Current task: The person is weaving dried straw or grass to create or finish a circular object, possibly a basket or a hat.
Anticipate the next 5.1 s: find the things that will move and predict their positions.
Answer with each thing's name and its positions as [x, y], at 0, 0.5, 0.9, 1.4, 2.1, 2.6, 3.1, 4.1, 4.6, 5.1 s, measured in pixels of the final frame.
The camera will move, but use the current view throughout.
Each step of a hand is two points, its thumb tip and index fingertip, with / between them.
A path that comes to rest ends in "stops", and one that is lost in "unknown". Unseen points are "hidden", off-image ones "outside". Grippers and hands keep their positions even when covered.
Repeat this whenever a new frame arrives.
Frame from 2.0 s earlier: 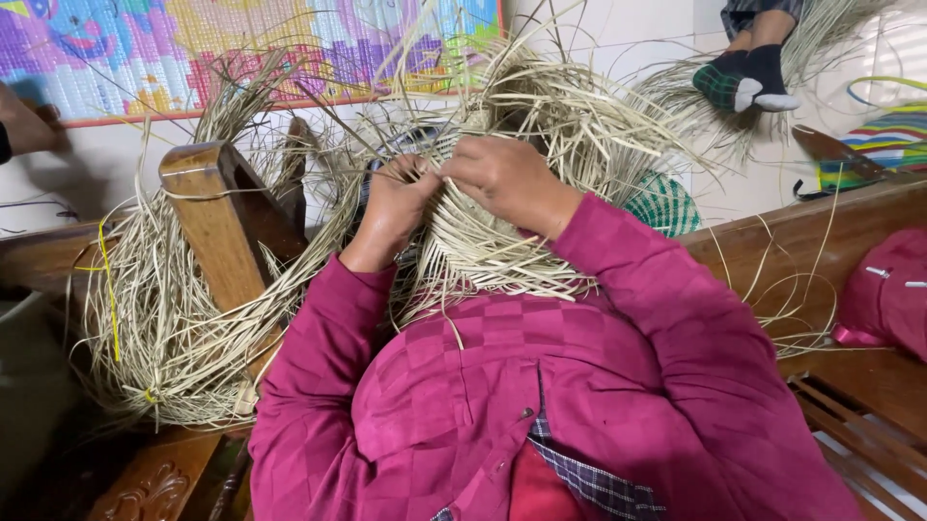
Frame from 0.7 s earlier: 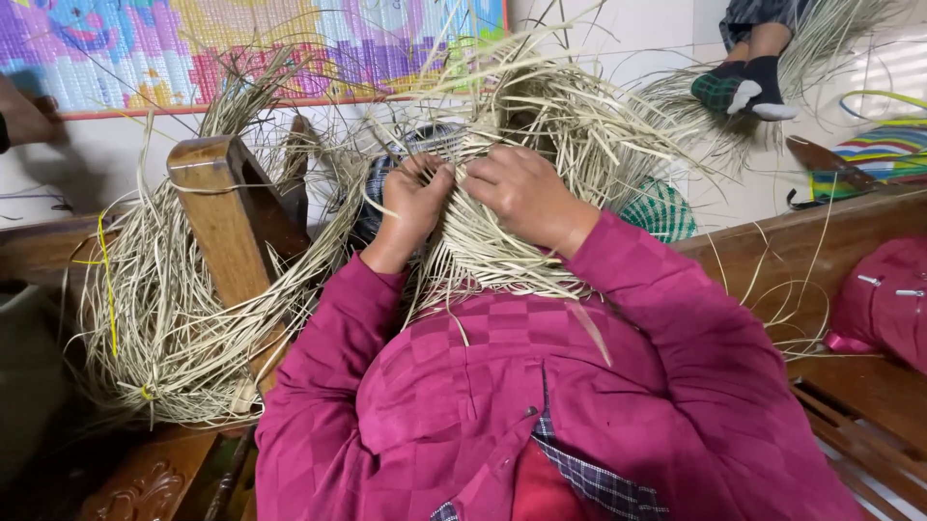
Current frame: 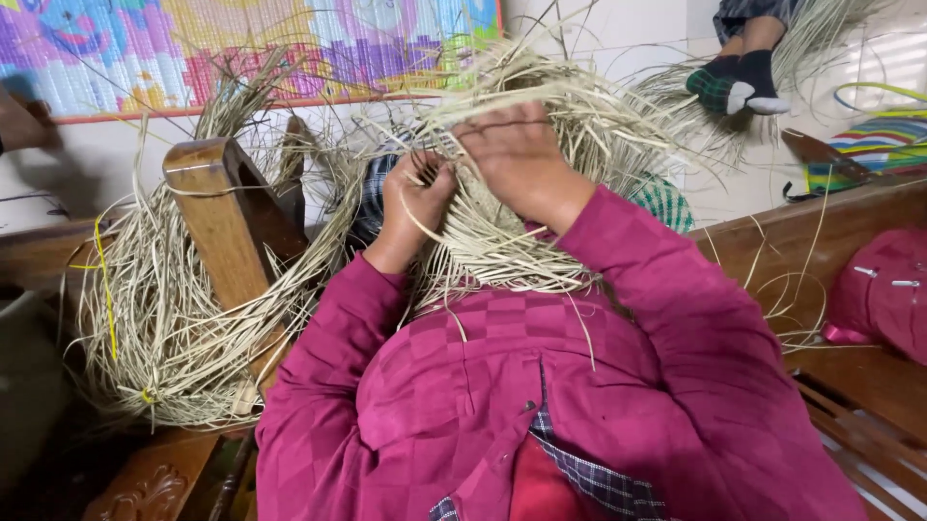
left hand: [446, 171]/[448, 176] [453, 166]/[448, 173] [456, 168]/[451, 175] [453, 167]/[453, 175] [436, 186]/[427, 199] [434, 184]/[432, 186] [434, 183]/[439, 181] [437, 185]/[439, 186] stops
right hand: [467, 163]/[457, 148] [461, 184]/[464, 188] [531, 234]/[534, 232] [725, 226]/[721, 236] [464, 187]/[464, 175] [472, 192]/[476, 189] [453, 193]/[460, 177] [453, 197]/[442, 195] [445, 175]/[426, 178] [454, 181]/[441, 181]

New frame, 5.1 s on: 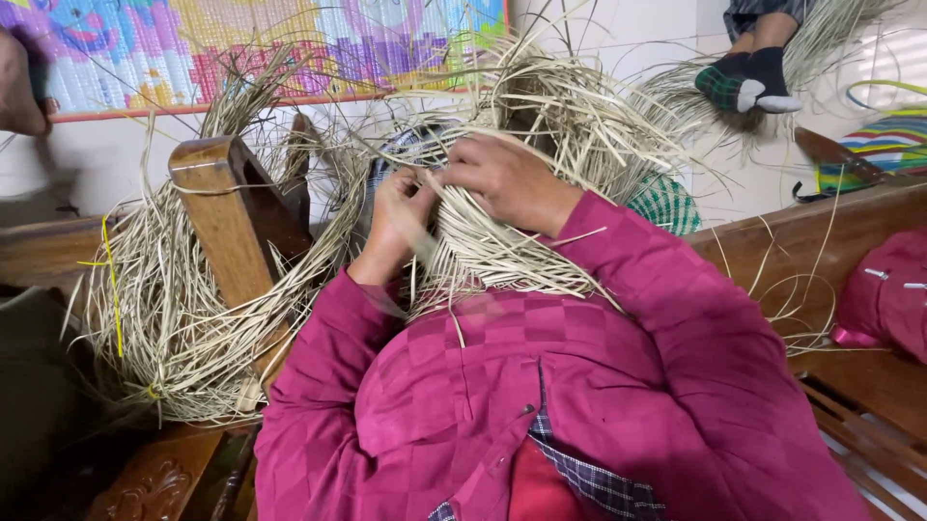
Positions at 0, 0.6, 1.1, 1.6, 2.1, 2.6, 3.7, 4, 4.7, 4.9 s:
left hand: [442, 173]/[439, 185] [450, 173]/[446, 181] [446, 170]/[443, 178] [447, 174]/[449, 171] [410, 131]/[412, 138] [439, 198]/[431, 199] [422, 195]/[427, 203] [424, 194]/[429, 202] [423, 202]/[426, 205] [426, 201]/[433, 201]
right hand: [458, 178]/[445, 178] [442, 170]/[448, 167] [463, 182]/[459, 184] [427, 157]/[420, 134] [467, 212]/[461, 229] [455, 215]/[458, 212] [468, 208]/[467, 187] [458, 208]/[443, 182] [441, 192]/[419, 189] [445, 205]/[440, 205]

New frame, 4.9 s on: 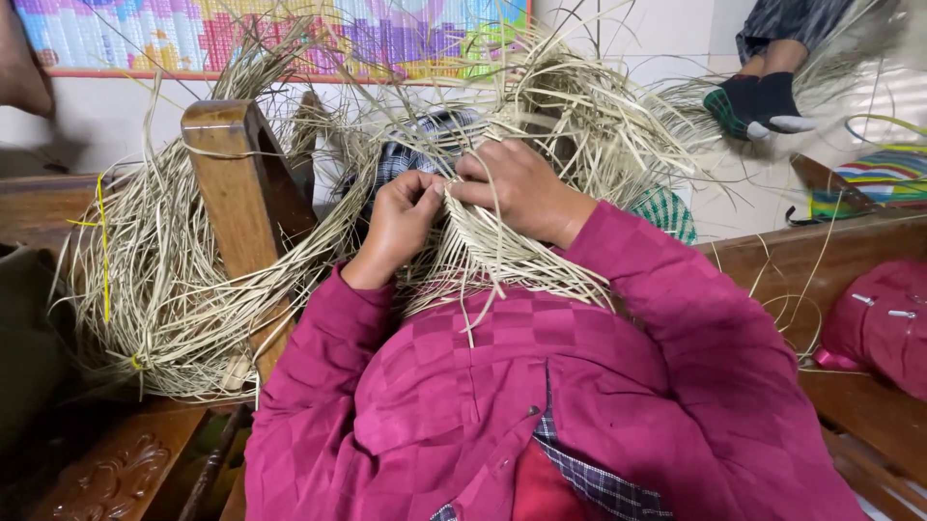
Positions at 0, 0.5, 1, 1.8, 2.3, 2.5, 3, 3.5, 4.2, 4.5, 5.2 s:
partly woven straw hat: [524, 174] [532, 172] [524, 175] [524, 174] [528, 174] [528, 175] [528, 175] [531, 174] [537, 172] [547, 172] [557, 173]
left hand: [442, 187]/[448, 188] [438, 184]/[445, 189] [441, 182]/[443, 186] [446, 173]/[449, 181] [448, 181]/[447, 182] [454, 174]/[452, 179] [451, 171]/[451, 184] [445, 171]/[449, 182] [453, 177]/[452, 175] [464, 171]/[455, 170] [483, 170]/[453, 160]
right hand: [463, 191]/[457, 191] [446, 180]/[438, 180] [456, 198]/[449, 191] [459, 178]/[455, 175] [441, 172]/[441, 168] [455, 174]/[462, 169] [454, 188]/[461, 179] [467, 186]/[466, 180] [445, 159]/[442, 155] [478, 206]/[463, 211] [479, 263]/[469, 257]

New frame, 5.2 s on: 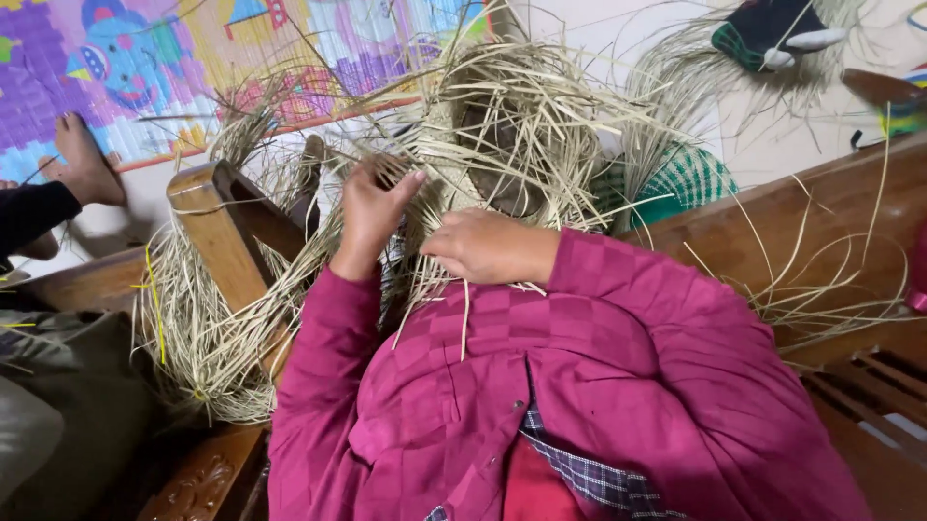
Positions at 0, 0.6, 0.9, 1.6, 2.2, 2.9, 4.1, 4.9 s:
single straw strand: hidden hidden [650, 259] [666, 261] [689, 213] [467, 241] [418, 226] [356, 245]
left hand: [426, 172]/[402, 170] [381, 134]/[383, 139] [381, 145]/[384, 148] [357, 179]/[367, 173] [363, 218]/[355, 201] [454, 245]/[450, 244] [89, 383]/[103, 379] [295, 246]/[298, 234]
right hand: [437, 262]/[431, 257] [581, 250]/[561, 239] [668, 246]/[667, 241] [663, 285]/[660, 280] [705, 250]/[693, 250] [483, 254]/[505, 257] [802, 58]/[787, 64] [396, 236]/[405, 238]

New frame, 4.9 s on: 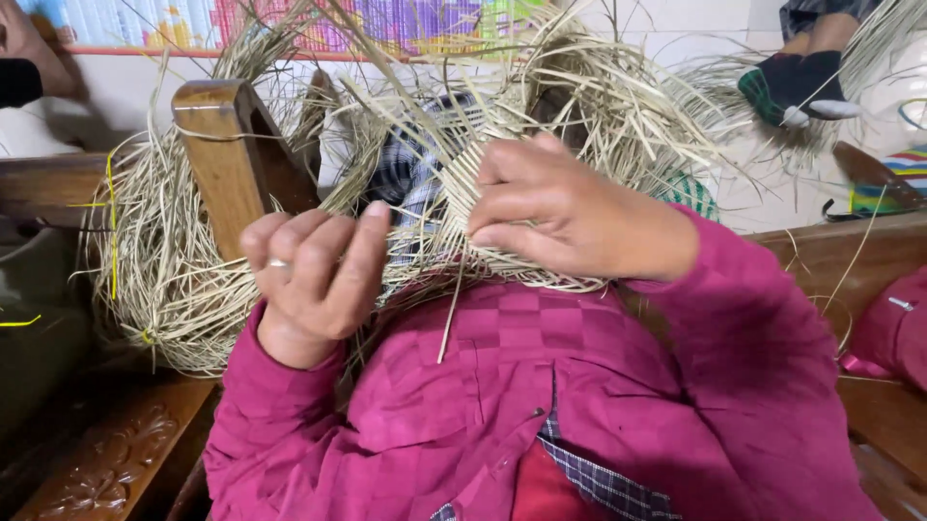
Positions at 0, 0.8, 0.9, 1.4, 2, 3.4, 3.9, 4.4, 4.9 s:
single straw strand: [427, 234] [426, 214] [425, 219] [427, 201] [444, 189] hidden hidden hidden hidden
left hand: [362, 222]/[373, 211] [399, 216]/[409, 205] [400, 217]/[409, 206] [400, 214]/[404, 205] [377, 151]/[437, 197] [454, 157]/[444, 175] [457, 156]/[451, 165] stops
right hand: [484, 239]/[486, 241] [448, 209]/[441, 217] [437, 215]/[432, 226] [448, 186]/[445, 192] [475, 173]/[478, 177] [561, 60]/[560, 94] [615, 85]/[606, 77] [465, 161]/[467, 156] [459, 158]/[459, 154]

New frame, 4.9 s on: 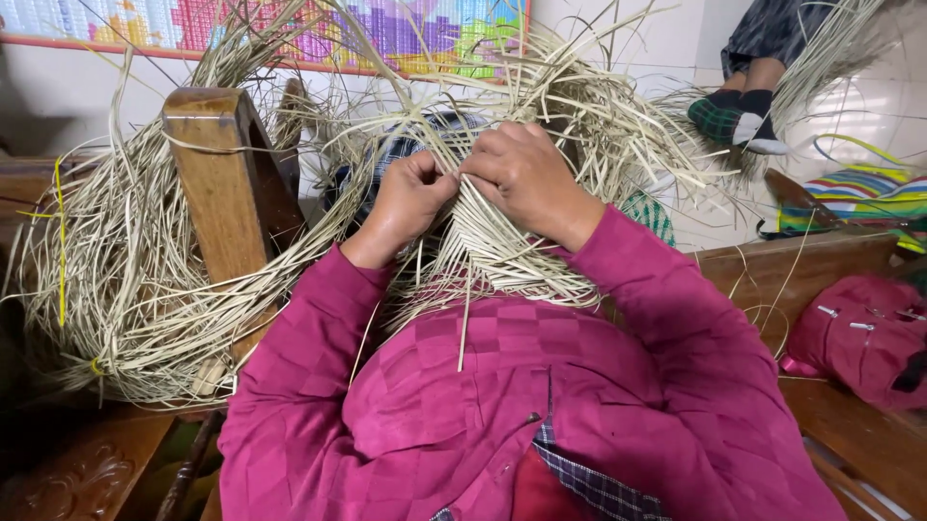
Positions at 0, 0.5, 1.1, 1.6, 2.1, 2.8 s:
right hand: [467, 177]/[466, 173] [467, 191]/[474, 187] [446, 149]/[447, 137] [481, 184]/[487, 194] [529, 232]/[537, 237] [470, 198]/[483, 195]

